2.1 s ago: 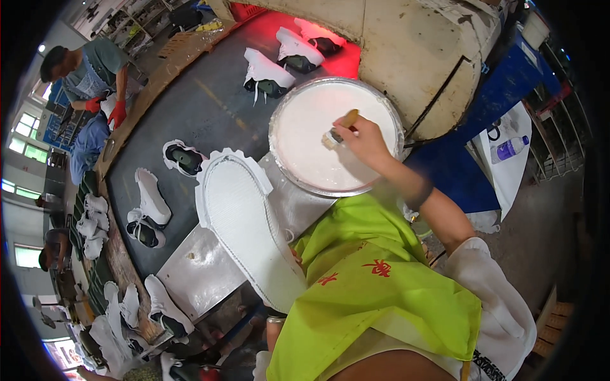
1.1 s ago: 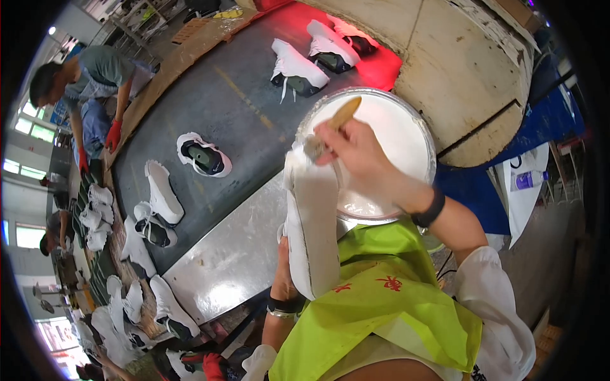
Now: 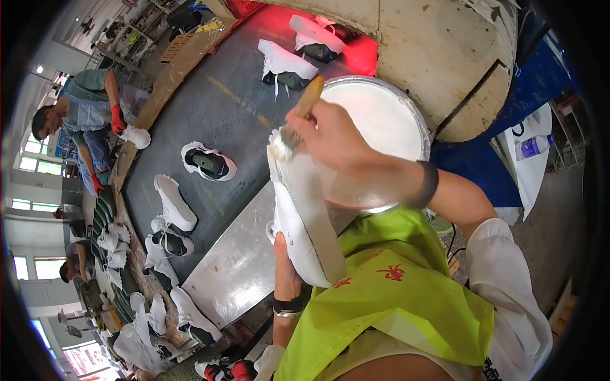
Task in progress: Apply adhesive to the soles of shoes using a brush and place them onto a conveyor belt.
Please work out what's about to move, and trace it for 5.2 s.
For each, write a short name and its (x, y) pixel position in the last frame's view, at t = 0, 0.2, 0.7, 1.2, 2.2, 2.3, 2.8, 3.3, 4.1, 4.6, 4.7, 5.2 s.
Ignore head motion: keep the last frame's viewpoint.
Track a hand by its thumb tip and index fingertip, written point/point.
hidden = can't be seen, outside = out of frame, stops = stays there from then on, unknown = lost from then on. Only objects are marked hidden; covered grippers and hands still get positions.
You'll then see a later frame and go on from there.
wooden-handled glue brush: (298, 116) (297, 125) (280, 124) (282, 124) (337, 121) (358, 103) (370, 98) (362, 107) (350, 103) (357, 131) (342, 138) (329, 124)
white sneaker on green last: (303, 211) (297, 213) (296, 220) (294, 225) (235, 156) (237, 106) (260, 73) stops
white sneaker on green last: (208, 162) (208, 162) (208, 162) (208, 162) (208, 162) (208, 162) (208, 162) (199, 171) (195, 138) (227, 239) (241, 256) (271, 230)
left hand: (279, 227)/(298, 212) (274, 228)/(289, 214) (271, 235)/(286, 221) (268, 237)/(290, 224) (226, 182)/(242, 168) (220, 119)/(240, 108) (252, 112)/(229, 105) (202, 169)/(204, 196) (210, 131)/(184, 150) (237, 254)/(253, 234) (259, 261)/(275, 248) (263, 242)/(285, 229)
right hand: (291, 123)/(292, 122) (293, 128)/(295, 134) (276, 138)/(277, 135) (276, 134)/(277, 135) (328, 120)/(326, 124) (356, 108)/(350, 103) (370, 95)/(367, 95) (360, 108)/(354, 108) (344, 103)/(341, 101) (352, 129)/(347, 127) (340, 136)/(338, 132) (321, 128)/(321, 125)

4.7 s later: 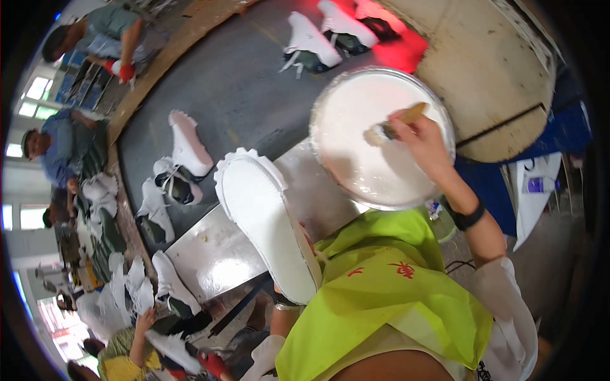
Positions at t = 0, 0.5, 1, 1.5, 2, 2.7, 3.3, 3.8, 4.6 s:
wooden-handled glue brush: (395, 125) (386, 108) (335, 145) (367, 130) (345, 181) (322, 109) (321, 117) (309, 123) (375, 118)
white sneaker on green last: (267, 224) (309, 201) (316, 199) (294, 196) (294, 198) (305, 210) (298, 215) (257, 228) (221, 115)
left hand: (274, 233)/(294, 221) (284, 213)/(309, 204) (288, 197)/(315, 186) (273, 206)/(292, 194) (266, 204)/(287, 189) (268, 213)/(291, 204) (273, 208)/(294, 195) (243, 215)/(257, 194) (200, 137)/(231, 124)
right hand: (395, 122)/(391, 118) (379, 109)/(377, 107) (331, 152)/(326, 147) (358, 130)/(351, 134) (336, 190)/(332, 187) (319, 117)/(320, 122) (317, 121)/(314, 125) (304, 122)/(299, 132) (374, 120)/(368, 111)

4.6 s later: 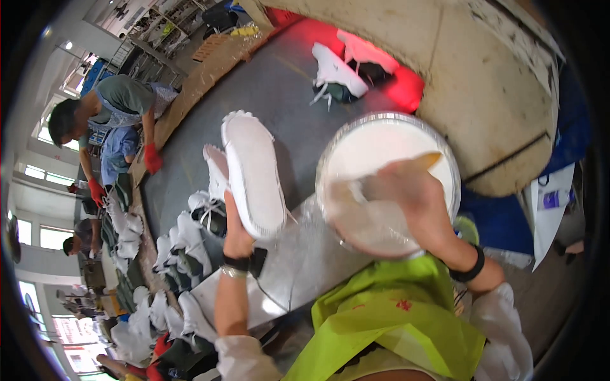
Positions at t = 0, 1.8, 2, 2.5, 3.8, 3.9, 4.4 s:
wooden-handled glue brush: (391, 178) (369, 181) (363, 184) (350, 215) (318, 255) (312, 248) (299, 255)
white sneaker on green last: (254, 173) (282, 119) stops
white shoe sole: hidden (274, 282) (301, 294) (318, 285) (322, 282) (320, 284) (325, 288)
left hand: (234, 190)/(261, 177) (258, 286)/(284, 267) (296, 307)/(306, 287) (327, 302)/(314, 277) (339, 299)/(297, 278) (338, 301)/(296, 280) (343, 307)/(302, 283)
right hand: (389, 180)/(385, 172) (365, 182)/(366, 176) (359, 187)/(370, 187) (343, 217)/(341, 209) (306, 258)/(316, 252) (301, 260)/(317, 252) (293, 277)/(314, 266)

